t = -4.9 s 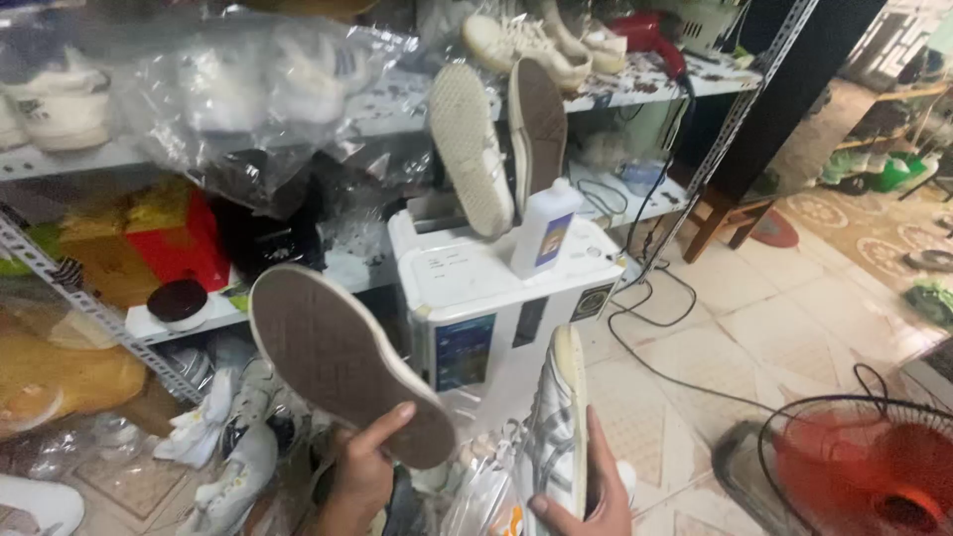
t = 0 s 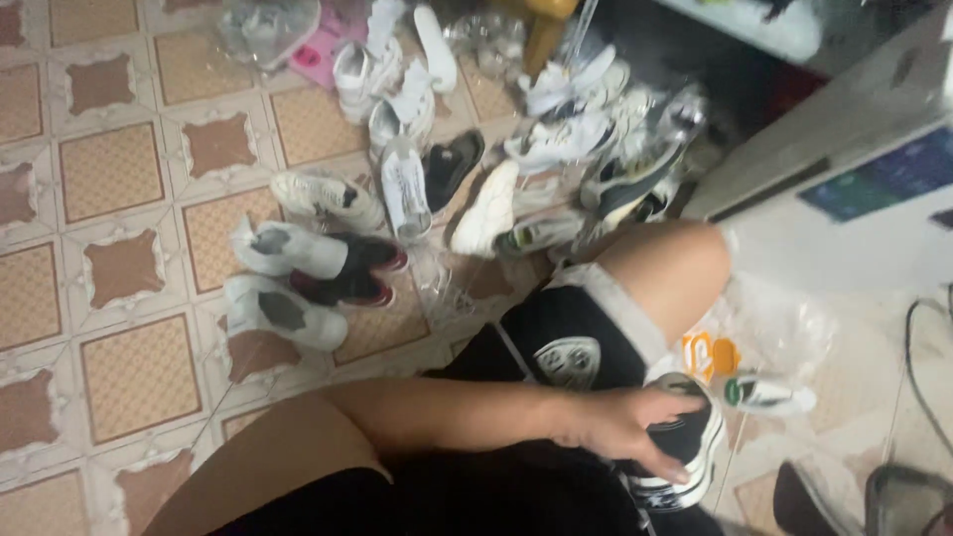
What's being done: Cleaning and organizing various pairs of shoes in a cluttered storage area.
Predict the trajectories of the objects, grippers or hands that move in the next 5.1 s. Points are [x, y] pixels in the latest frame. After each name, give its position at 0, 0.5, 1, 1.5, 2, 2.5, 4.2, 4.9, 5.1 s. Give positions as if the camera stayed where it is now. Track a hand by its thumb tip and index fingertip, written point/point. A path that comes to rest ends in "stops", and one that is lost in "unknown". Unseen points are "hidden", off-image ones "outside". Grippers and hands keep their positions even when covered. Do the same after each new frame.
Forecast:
black canvas sneaker with white laces: [677, 444] [655, 482] [660, 479] [624, 442] [811, 464] [739, 527] outside stops
black canvas sneaker with white laces: hidden hidden outside outside outside [703, 512] stops
chunky cream sneaker with NY logo: [484, 208] [484, 208] [484, 208] [484, 208] [484, 208] [484, 208] [820, 377] [834, 468] [835, 463]
left hand: [683, 481]/[701, 407] [655, 521]/[703, 488] [686, 527]/[723, 507] [669, 499]/[702, 489] outside [558, 239]/[557, 227] [713, 338]/[723, 355] [853, 504]/outside [854, 502]/[938, 451]

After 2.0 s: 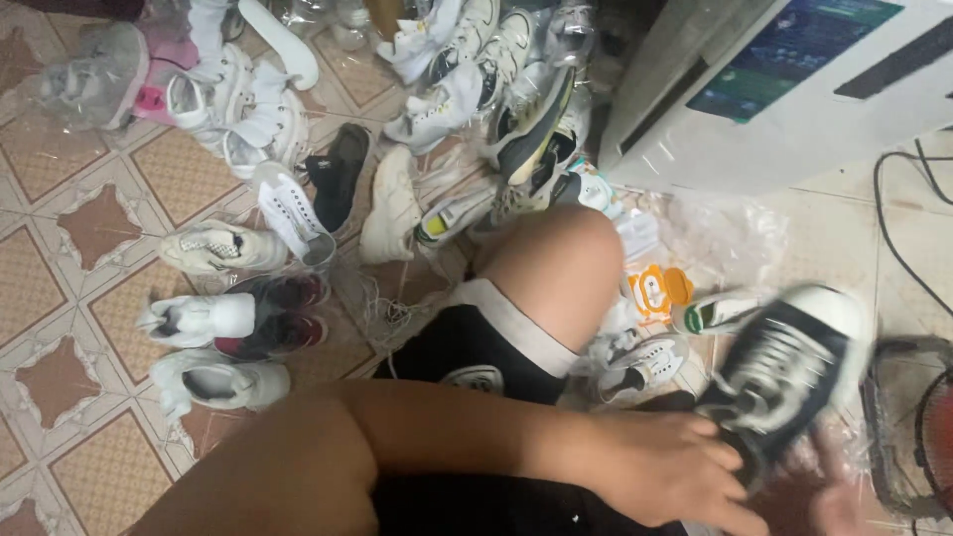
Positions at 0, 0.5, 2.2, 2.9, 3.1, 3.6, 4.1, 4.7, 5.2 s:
black canvas sneaker with white laces: [782, 372] [742, 439] [720, 486] stops
black canvas sneaker with white laces: [761, 469] [702, 439] stops
chunky cream sneaker with NY logo: [390, 205] [390, 205] [768, 276] [813, 359] [814, 353] [816, 352] [825, 361] [796, 310] [793, 307]
left hand: [702, 513]/[751, 530] [461, 223]/[457, 210] [631, 286]/[650, 298] [823, 413]/[921, 339] [825, 409]/[897, 328] [810, 417]/[898, 367] [805, 420]/[909, 380] [801, 328]/[839, 270] [782, 298]/[786, 294]
right hand: [832, 470]/[813, 432] [749, 407]/[730, 397] outside [819, 372]/[821, 357] [826, 367]/[827, 351] [827, 368]/[822, 352] [824, 379]/[818, 366] [818, 383]/[885, 345] [848, 374]/[895, 338]

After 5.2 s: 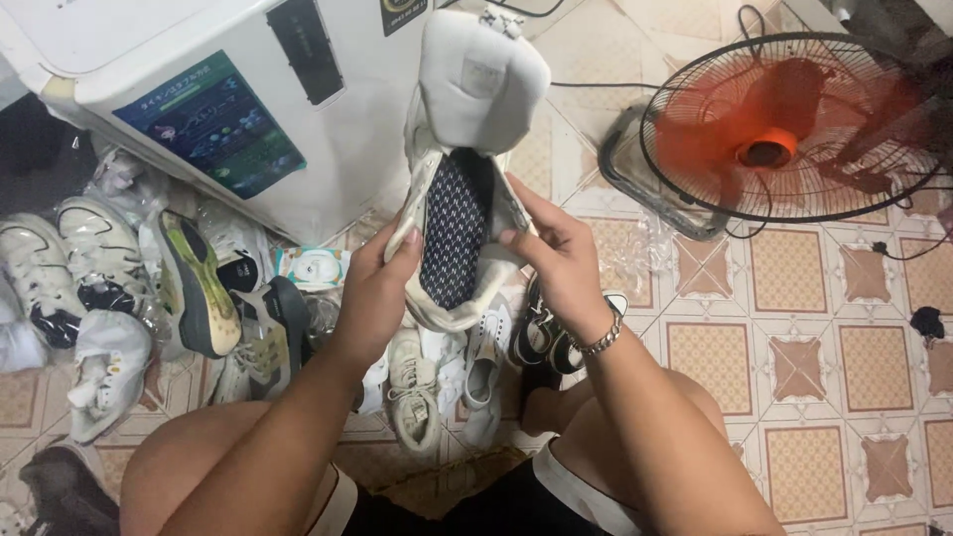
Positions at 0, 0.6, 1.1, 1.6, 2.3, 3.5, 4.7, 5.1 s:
chunky cream sneaker with NY logo: [462, 201] [455, 186] [453, 164] [434, 167] [446, 159] [433, 166] [496, 214] [512, 205]
left hand: [415, 235]/[429, 214] [430, 248]/[405, 173] [448, 256]/[409, 178] [427, 248]/[397, 178] [429, 253]/[412, 178] [419, 246]/[395, 180] [418, 212]/[453, 212] [415, 200]/[468, 206]
right hand: [508, 239]/[508, 179] [482, 254]/[495, 182] [473, 239]/[481, 211] [445, 258]/[470, 200] [485, 244]/[487, 233] [448, 269]/[446, 257] [536, 256]/[509, 199] [540, 235]/[520, 211]

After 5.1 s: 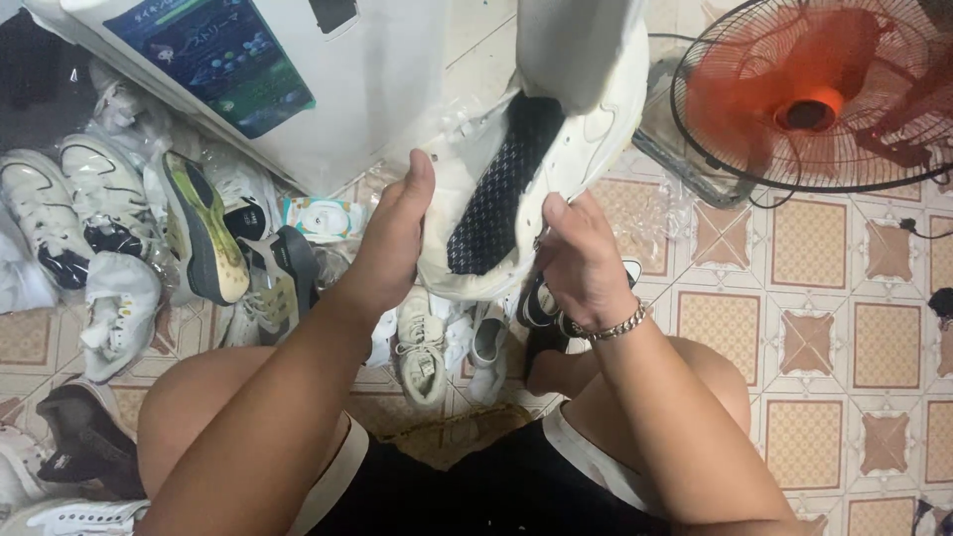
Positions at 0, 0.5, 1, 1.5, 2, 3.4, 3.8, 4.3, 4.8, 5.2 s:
black canvas sneaker with white laces: [625, 277] [625, 277] [625, 277] [625, 277] [625, 277] [625, 277] [625, 277] [609, 193] [602, 130] [449, 123]
chunky cream sneaker with NY logo: [524, 164] [535, 181] [535, 179] [517, 183] [510, 184] [619, 200] [617, 209] [596, 188] stops
left hand: [417, 154]/[475, 163] [442, 169]/[481, 182] [473, 192]/[455, 174] [445, 210]/[447, 199] [441, 214]/[444, 189] [437, 189]/[459, 173] [448, 188]/[459, 175] [460, 194]/[465, 179] [467, 196]/[473, 180] [459, 178]/[451, 171]
right hand: [553, 198]/[532, 171] [570, 188]/[541, 167] [529, 214]/[533, 185] [519, 213]/[519, 188] [528, 212]/[522, 185] [632, 203]/[633, 192] [637, 217]/[645, 206] [571, 296]/[584, 293] [601, 251]/[616, 229] [481, 244]/[479, 199]

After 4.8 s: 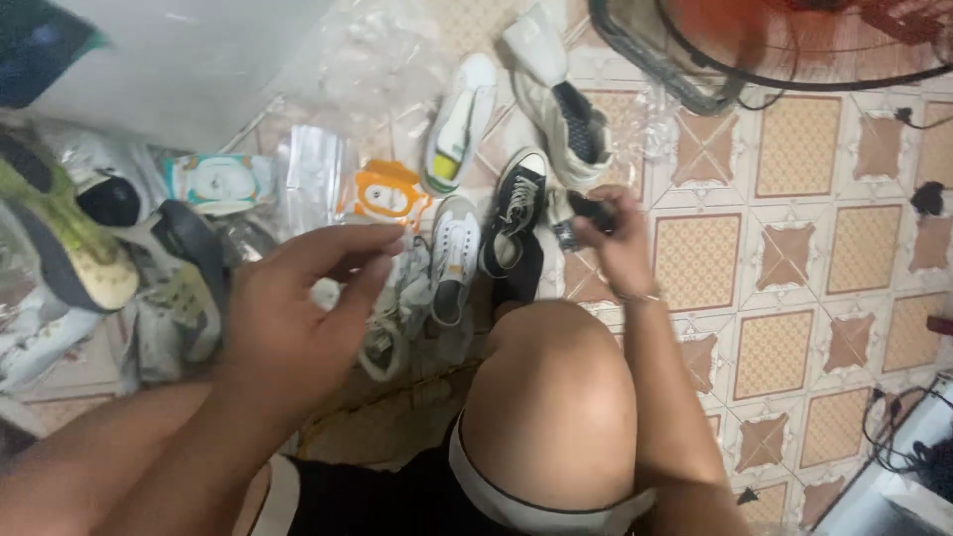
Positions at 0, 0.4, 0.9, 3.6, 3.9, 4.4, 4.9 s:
black canvas sneaker with white laces: [581, 219] [356, 199] [184, 253] [394, 353] stops
small white wipe: hidden hidden hidden hidden [620, 517] [564, 365] [522, 424]
left hand: [381, 260]/[388, 229] [362, 248]/[357, 205] [172, 279]/[224, 260] outside outside unknown
right hand: [572, 227]/[589, 200] [411, 331]/[397, 283] [499, 226]/[494, 188] [681, 393]/[684, 376] outside/[634, 492] [541, 399]/[603, 287] [522, 461]/[545, 420]

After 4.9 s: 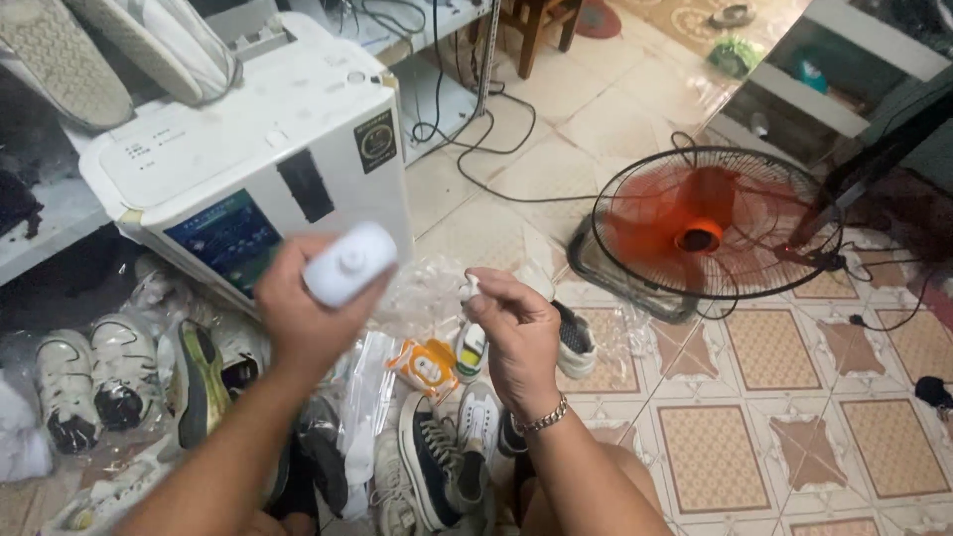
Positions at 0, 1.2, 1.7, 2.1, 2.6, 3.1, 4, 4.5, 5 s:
black canvas sneaker with white laces: [438, 462] [438, 462] [438, 462] [438, 462] [438, 462] [438, 462] [388, 533] outside outside
white plastic bottle with blue label: [348, 266] [326, 286] [327, 289] [361, 300] hidden hidden hidden hidden hidden
small white wipe: [472, 286] [455, 312] [453, 315] [459, 307] [510, 282] [517, 286] [592, 312] outside outside
left hand: [390, 269]/[344, 252] [378, 294]/[387, 277] [371, 299]/[385, 280] [365, 311]/[380, 275] [172, 173]/[96, 176] [426, 393]/[433, 382] [430, 413]/[446, 413] [458, 528]/outside outside
right hand: [474, 305]/[481, 288] [439, 327]/[453, 285] [438, 329]/[453, 289] [448, 324]/[464, 282] [496, 284]/[507, 261] [520, 268]/[518, 259] [571, 301]/[576, 266] outside/[538, 535] outside

